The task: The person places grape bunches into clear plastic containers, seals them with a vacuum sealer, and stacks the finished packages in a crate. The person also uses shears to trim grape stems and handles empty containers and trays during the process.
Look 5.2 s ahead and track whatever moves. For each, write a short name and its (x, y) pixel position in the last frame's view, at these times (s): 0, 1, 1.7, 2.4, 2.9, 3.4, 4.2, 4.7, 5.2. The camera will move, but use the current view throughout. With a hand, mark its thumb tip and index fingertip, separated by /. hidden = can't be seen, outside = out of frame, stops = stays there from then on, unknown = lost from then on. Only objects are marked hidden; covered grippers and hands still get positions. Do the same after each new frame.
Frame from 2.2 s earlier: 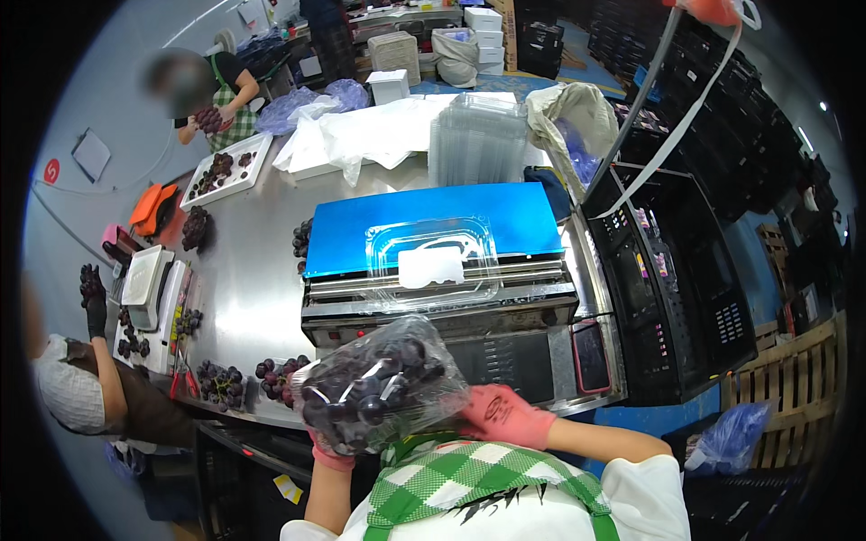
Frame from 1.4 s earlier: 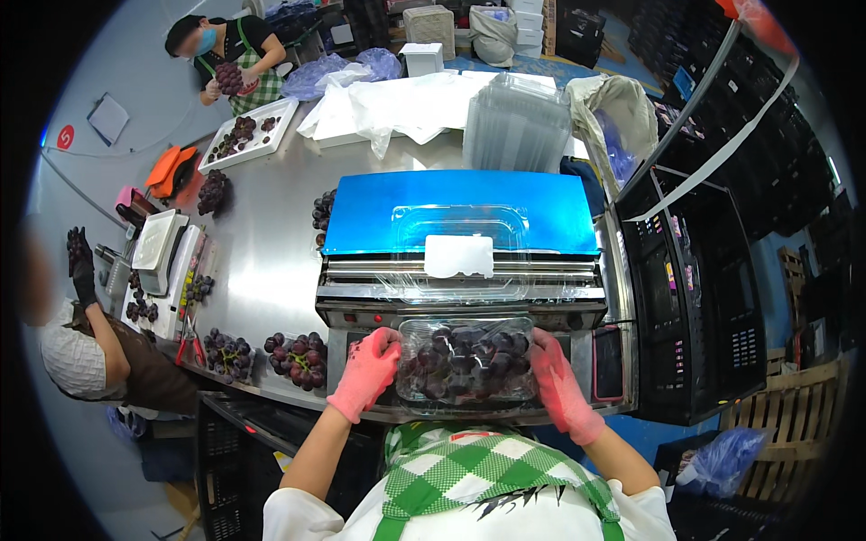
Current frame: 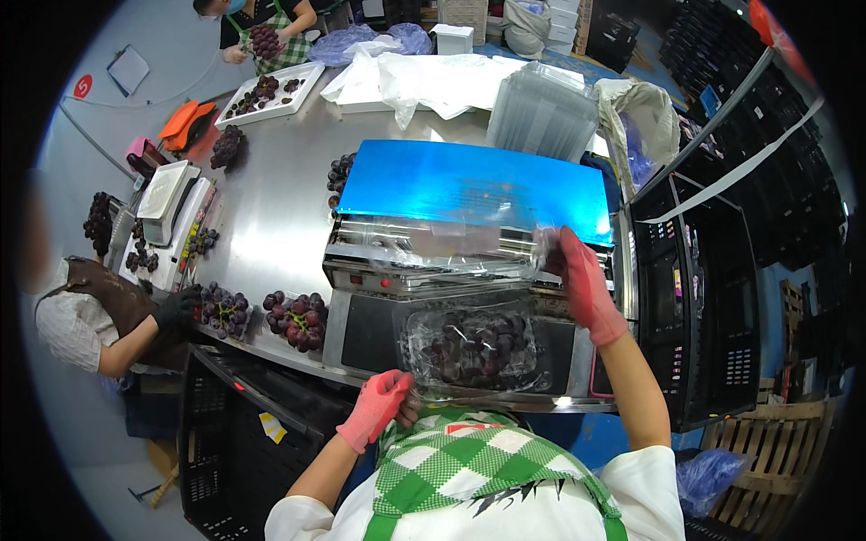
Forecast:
clear labeled clamshell container: (470, 318) (478, 333) (725, 326) (704, 377) hidden hidden hidden hidden hidden
film-wrapped tray of dark grapes: (471, 349) (490, 346) (736, 333) hidden hidden hidden hidden hidden hidden
clear tray of red grapes: (296, 319) (296, 319) (296, 319) (296, 319) (296, 319) (323, 323) (309, 325) (305, 316) (303, 312)
left hand: (408, 377)/(415, 390) (434, 383)/(427, 386) (605, 391)/(616, 365) (535, 357)/(527, 335) (400, 357)/(392, 339) (282, 330)/(281, 323) (275, 340)/(276, 330) (273, 313)/(281, 321) (278, 318)/(271, 321)
right hand: (553, 238)/(536, 235) (554, 393)/(544, 382) (764, 361)/(757, 335) (712, 371)/(709, 376) (648, 229)/(645, 209) (328, 343)/(325, 332) (311, 286)/(327, 301) (299, 301)/(337, 288) (301, 301)/(336, 282)

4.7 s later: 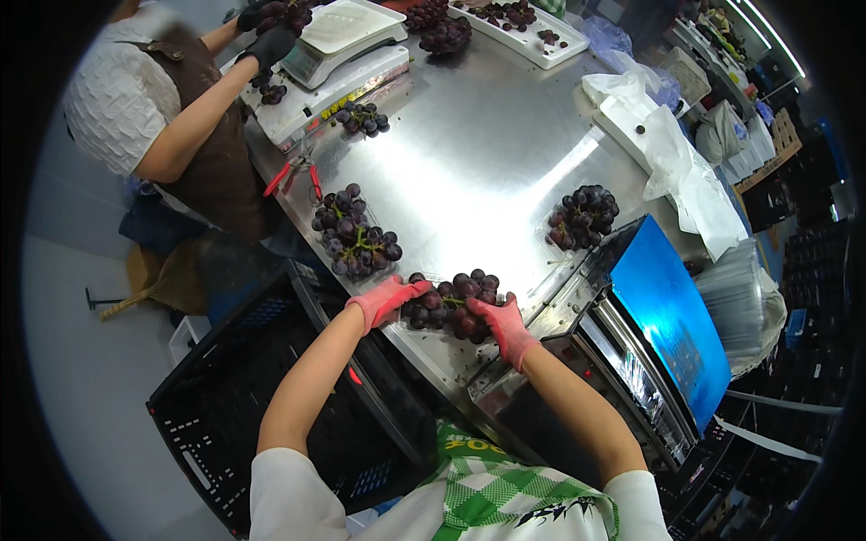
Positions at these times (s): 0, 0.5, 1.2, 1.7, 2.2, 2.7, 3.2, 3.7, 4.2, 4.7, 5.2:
clear tray of red grapes: (453, 306) (454, 300) (575, 396) (664, 435) (697, 359) (686, 358) (700, 370) stops
sheet of clear cling film: hidden hidden hidden hidden hidden hidden (647, 405) (639, 398) (681, 442) (758, 381) (677, 356)
left hand: (432, 291)/(420, 290) (428, 294)/(403, 276) (532, 403)/(524, 345) (655, 429)/(656, 388) (717, 314)/(695, 316) (691, 312)/(675, 315) (655, 344)/(646, 300) (609, 346)/(584, 334) (642, 364)/(633, 371) (752, 303)/(778, 268) (651, 319)/(662, 305)
right hand: (469, 297)/(498, 295) (472, 300)/(504, 292) (617, 417)/(632, 373) (698, 448)/(687, 427) (730, 368)/(713, 360) (716, 370)/(699, 363) (709, 418)/(706, 416) (665, 434)/(666, 437) (701, 489)/(694, 485) (769, 401)/(795, 390) (691, 391)/(694, 380)

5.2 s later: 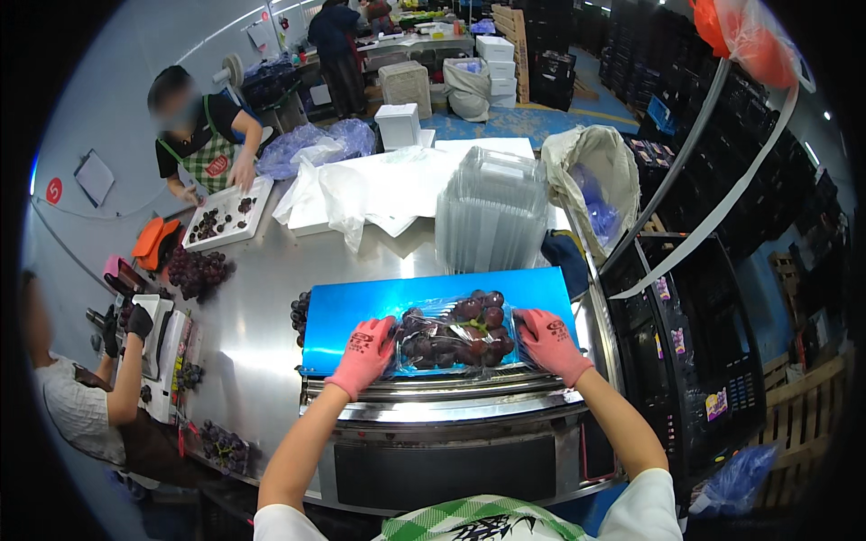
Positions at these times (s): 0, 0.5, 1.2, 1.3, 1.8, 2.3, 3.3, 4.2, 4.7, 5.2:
clear tray of red grapes: (455, 334) (454, 334) (455, 349) (458, 384) (458, 475) (448, 466) (458, 497) (416, 455) (360, 450) (357, 453)
clear labeled clamshell container: hidden hidden hidden hidden hidden hidden hidden hidden (496, 174) (514, 142)
sheet of clear cling film: (455, 334) (454, 337) (455, 352) (458, 385) (458, 463) (458, 467) (457, 495) (415, 452) (364, 447) (359, 449)
left hand: (391, 342)/(392, 321) (397, 311)/(407, 327) (395, 323)/(407, 341) (392, 354)/(403, 369) (393, 453)/(399, 464) (383, 457)/(387, 449) (389, 477)/(394, 462) (352, 426)/(397, 409) (327, 424)/(370, 410) (312, 432)/(357, 417)
right hand: (522, 331)/(517, 319) (509, 305)/(503, 315) (510, 316)/(500, 330) (517, 356)/(509, 357) (522, 443)/(512, 436) (547, 437)/(546, 425) (538, 454)/(491, 470) (439, 385)/(413, 403) (497, 201)/(506, 209) (532, 164)/(534, 173)

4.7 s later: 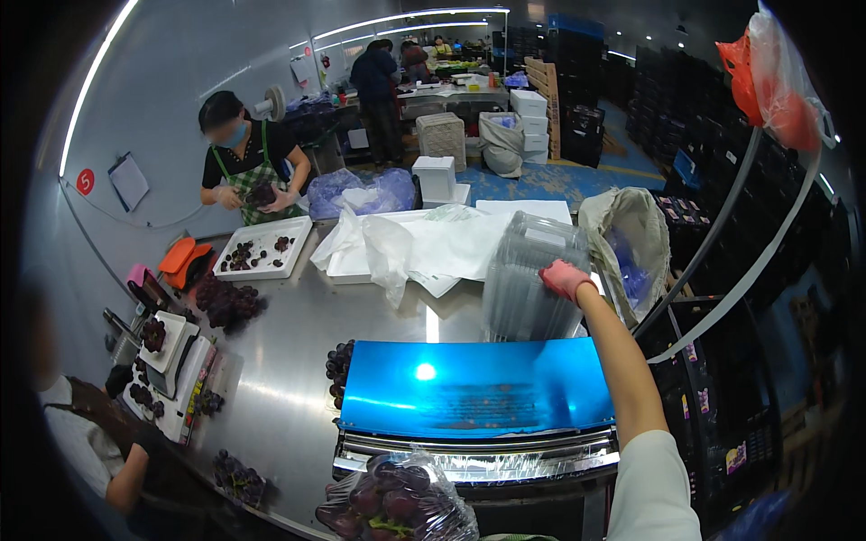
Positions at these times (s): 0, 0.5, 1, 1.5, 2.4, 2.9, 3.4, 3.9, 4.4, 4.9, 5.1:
clear tray of red grapes: (395, 503) (392, 506) (381, 524) outside (478, 529) (484, 533) (486, 529) (481, 533) (482, 528) outside outside
clear labeled clamshell container: (541, 243) (564, 216) (477, 467) (479, 515) (477, 493) (479, 493) (481, 491) (482, 528) (481, 527) outside outside
sheet of clear cling film: (399, 500) (395, 502) (384, 523) outside (478, 527) (484, 531) (486, 528) hidden hidden hidden hidden
left hand: (366, 477)/(409, 466) (349, 484)/(395, 472) (321, 519)/(373, 504) (379, 528)/(444, 524) (417, 521)/(417, 515) (428, 514)/(419, 510) outside outside outside outside outside
right hand: (542, 271)/(549, 278) (580, 238)/(581, 246) outside outside/(515, 531) (536, 524)/(538, 520) (511, 507)/(546, 510) (556, 435)/(549, 423) outside/(553, 540) outside outside outside

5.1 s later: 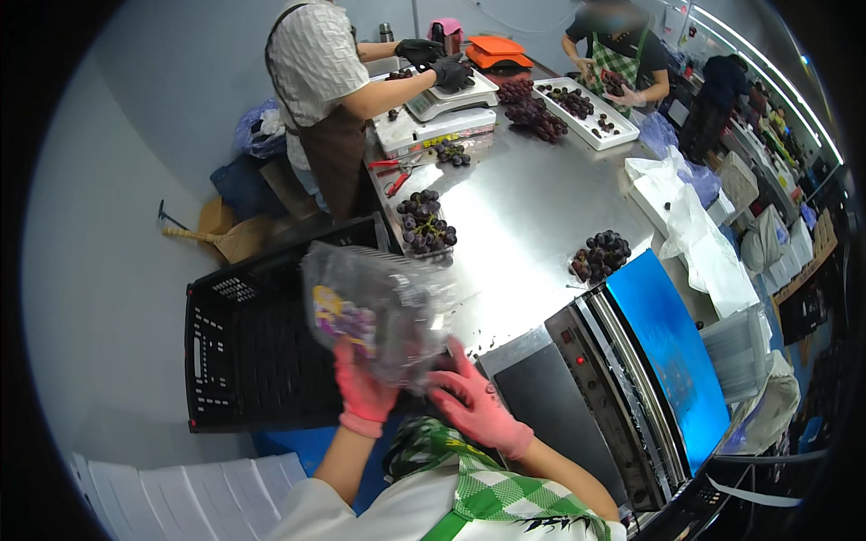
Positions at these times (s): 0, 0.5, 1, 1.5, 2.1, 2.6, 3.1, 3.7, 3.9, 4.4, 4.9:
clear tray of red grapes: (379, 315) (346, 309) hidden hidden hidden hidden hidden hidden hidden hidden hidden
clear labeled clamshell container: (377, 314) (344, 312) (351, 312) (350, 294) stops
clear tray of red grapes: (492, 79) (492, 79) (492, 79) (492, 79) (489, 282) (520, 241) (672, 329) (689, 380) stops
left hand: (343, 338)/(375, 316) (321, 313)/(338, 305) (334, 305)/(323, 304) (465, 316)/(468, 299) (490, 261)/(478, 264) (504, 206)/(493, 217) (640, 273)/(624, 285) (678, 328)/(657, 326) (676, 322)/(659, 311) (609, 348)/(586, 331) (601, 319)/(599, 325)
right hand: (436, 399)/(425, 381) (503, 370)/(496, 361) (506, 363)/(502, 355) (517, 311)/(508, 317) (513, 315)/(497, 330) (557, 260)/(555, 286) (712, 352)/(691, 361) (716, 399)/(698, 396) (714, 417)/(700, 414) (658, 471)/(657, 480) (675, 516)/(667, 507)

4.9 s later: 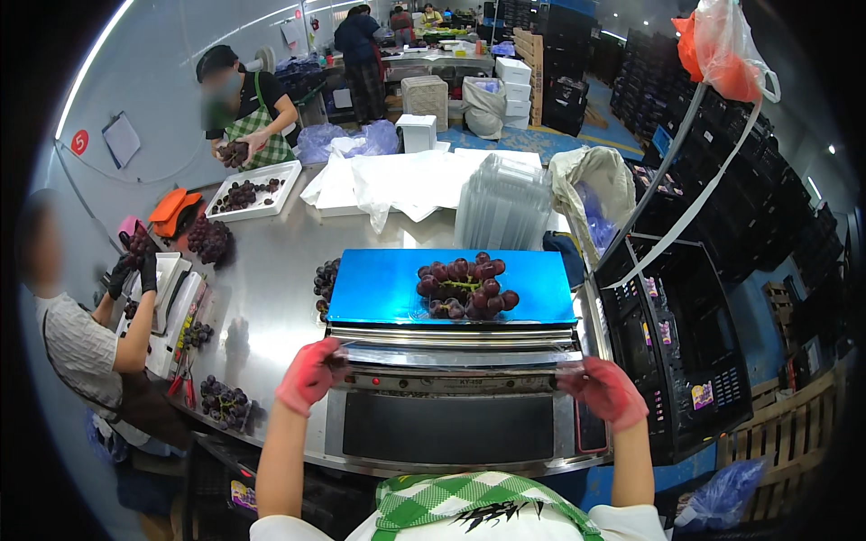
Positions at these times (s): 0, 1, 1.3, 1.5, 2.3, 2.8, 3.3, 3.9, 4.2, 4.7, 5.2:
clear tray of red grapes: (464, 288) (458, 296) (458, 293) (458, 293) (460, 339) (455, 431) (454, 425) (451, 429) (463, 415) (448, 398) hidden
sheet of clear cling film: (460, 362) (458, 300) (457, 297) (459, 299) (460, 344) (455, 424) (462, 425) (452, 427) (464, 414) (449, 395) hidden
left hand: (341, 349)/(348, 352) (405, 298)/(407, 279) (404, 276)/(416, 285) (408, 275)/(413, 288) (401, 311)/(410, 334) (397, 413)/(399, 407) (350, 406)/(359, 397) (379, 408)/(400, 409) (368, 385)/(382, 360) unknown
right hand: (592, 362)/(576, 367) (513, 287)/(505, 276) (514, 280)/(509, 286) (513, 266)/(509, 286) (508, 301)/(506, 324) (505, 405)/(496, 401) (579, 388)/(565, 383) (520, 397)/(498, 395) (529, 368)/(514, 363) (510, 343)/(470, 345) (495, 196)/(498, 191)

